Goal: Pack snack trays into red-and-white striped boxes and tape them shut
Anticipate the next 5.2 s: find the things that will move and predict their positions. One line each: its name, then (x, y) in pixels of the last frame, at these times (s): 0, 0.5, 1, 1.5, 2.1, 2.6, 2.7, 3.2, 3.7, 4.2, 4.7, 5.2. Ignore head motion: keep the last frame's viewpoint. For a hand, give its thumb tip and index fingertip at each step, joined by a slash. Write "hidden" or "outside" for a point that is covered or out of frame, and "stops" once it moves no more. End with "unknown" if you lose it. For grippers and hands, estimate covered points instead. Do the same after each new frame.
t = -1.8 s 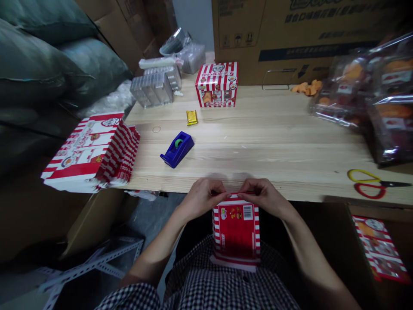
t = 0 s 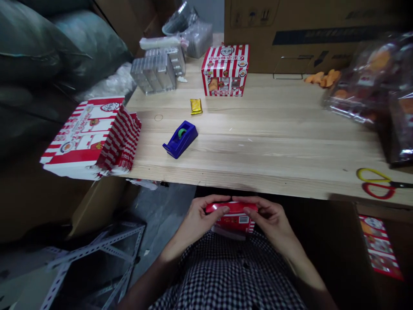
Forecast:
red-and-white striped box: (232, 216) (231, 215) (232, 220) (233, 220) (231, 215) (228, 207) (232, 204) (239, 206) (229, 201) (216, 199) (217, 200) (225, 200)
left hand: (228, 208)/(231, 199) (225, 209)/(229, 201) (229, 216)/(233, 212) (230, 220)/(237, 210) (225, 208)/(230, 201) (213, 187)/(221, 179) (204, 174)/(210, 163) (174, 142)/(170, 147) (166, 154)/(165, 157) (207, 196)/(191, 171) (210, 190)/(191, 173) (211, 182)/(208, 168)
right hand: (244, 208)/(238, 199) (241, 209)/(236, 200) (240, 213)/(237, 205) (240, 216)/(236, 198) (240, 203)/(236, 197) (248, 192)/(244, 185) (251, 186)/(248, 180) (262, 189)/(261, 181) (254, 183)/(254, 176) (237, 212)/(231, 203) (235, 209)/(229, 204) (254, 182)/(254, 176)

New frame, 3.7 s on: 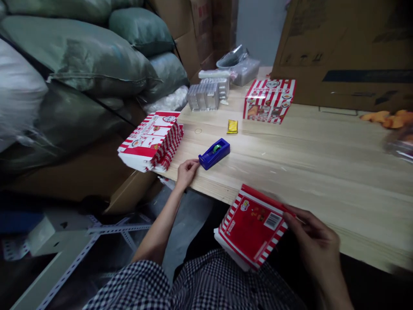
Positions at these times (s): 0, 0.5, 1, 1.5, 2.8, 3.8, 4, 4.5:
red-and-white striped box: (253, 227) (244, 219) (243, 221) (250, 225) (261, 174) (257, 184) (257, 184) (266, 172)
clear plastic snack tray: hidden hidden hidden hidden (380, 124) (268, 159) (268, 186) hidden
left hand: (200, 164)/(198, 167) (238, 213)/(225, 186) (237, 209)/(220, 188) (239, 201)/(238, 187) (235, 179)/(242, 173) (252, 171)/(248, 155) (246, 196)/(253, 178) unknown
right hand: (286, 216)/(287, 208) (263, 241)/(260, 229) (262, 238)/(257, 229) (288, 215)/(288, 209) (343, 144)/(344, 136) (307, 179)/(326, 161) (302, 175)/(295, 165) (237, 196)/(231, 169)

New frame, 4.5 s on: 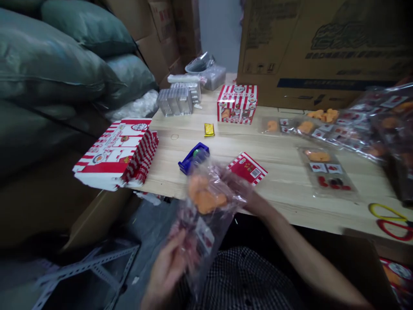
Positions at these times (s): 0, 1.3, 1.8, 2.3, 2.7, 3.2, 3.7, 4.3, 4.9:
red-and-white striped box: (245, 172) (245, 199) (245, 199) (241, 197) (232, 196) (239, 192) (245, 232) (237, 242) (237, 240)
clear plastic snack tray: hidden (190, 202) (198, 202) (204, 194) (204, 179) hidden hidden hidden hidden
right hand: (223, 201)/(213, 174) (247, 219)/(225, 187) (242, 217)/(225, 185) (235, 215)/(224, 181) (220, 214)/(219, 177) (227, 206)/(253, 172) (269, 210)/(272, 189) (253, 216)/(248, 212) (255, 213)/(257, 202)

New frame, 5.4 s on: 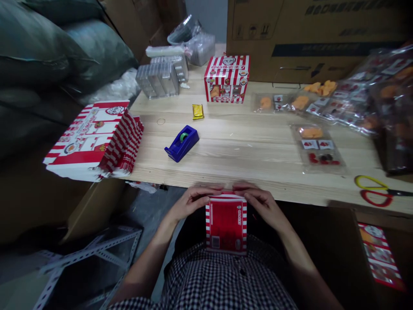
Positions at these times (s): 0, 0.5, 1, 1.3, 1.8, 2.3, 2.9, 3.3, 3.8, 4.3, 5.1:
red-and-white striped box: (226, 224) (227, 219) (227, 222) (227, 223) (229, 224) (229, 225) (228, 224) (229, 225) (227, 220) (225, 204) (260, 222)
left hand: (213, 199)/(222, 194) (218, 191)/(221, 187) (220, 190)/(222, 189) (220, 195)/(223, 194) (217, 200)/(225, 193) (215, 200)/(218, 194) (173, 147)/(170, 149) (170, 147)/(169, 152) (171, 163)/(170, 165) (222, 197)/(204, 179) (249, 241)/(273, 236)
right hand: (243, 197)/(235, 194) (238, 190)/(234, 188) (237, 190)/(235, 191) (241, 195)/(234, 193) (245, 197)/(237, 191) (243, 204)/(239, 200) (242, 202)/(236, 196) (243, 203)/(237, 197) (235, 200)/(236, 201) (232, 205)/(227, 204) (337, 245)/(313, 195)

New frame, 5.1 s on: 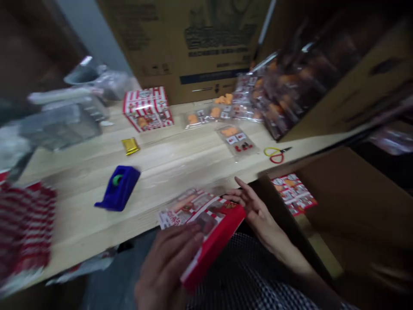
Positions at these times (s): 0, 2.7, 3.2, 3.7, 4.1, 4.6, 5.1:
red-and-white striped box: (203, 228) (278, 195) stops
red-and-white striped box: hidden (184, 194) (193, 230) (186, 228) (188, 223) (192, 195) (187, 224)
left hand: (198, 253)/(208, 236) (197, 248)/(189, 223) (183, 226)/(167, 204) (175, 217)/(172, 208) (167, 218)/(171, 209) (204, 229)/(196, 204) (165, 207)/(153, 193)
right hand: (247, 212)/(233, 182) (201, 195)/(203, 182) (198, 213)/(200, 189) (197, 207)/(195, 189) (199, 198)/(195, 186) (196, 203)/(205, 176) (197, 198)/(201, 177)

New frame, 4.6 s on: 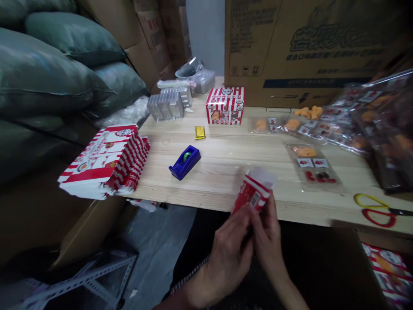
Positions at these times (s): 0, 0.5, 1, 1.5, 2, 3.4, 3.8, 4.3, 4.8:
red-and-white striped box: (252, 200) (234, 223) (235, 224) (233, 220) (232, 231) (233, 247) (234, 248) stops
left hand: (252, 240)/(256, 211) (221, 196)/(213, 178) (213, 196)/(214, 182) (218, 193)/(219, 184) (214, 202)/(217, 200) (216, 202)/(217, 193) (220, 208)/(220, 211) (225, 204)/(230, 203) (224, 206)/(231, 206)
right hand: (253, 209)/(268, 188) (252, 204)/(259, 186) (255, 205)/(256, 186) (246, 193)/(245, 183) (248, 204)/(246, 200) (247, 205)/(249, 186) (246, 208)/(245, 211) (240, 205)/(239, 208) (243, 206)/(237, 208)

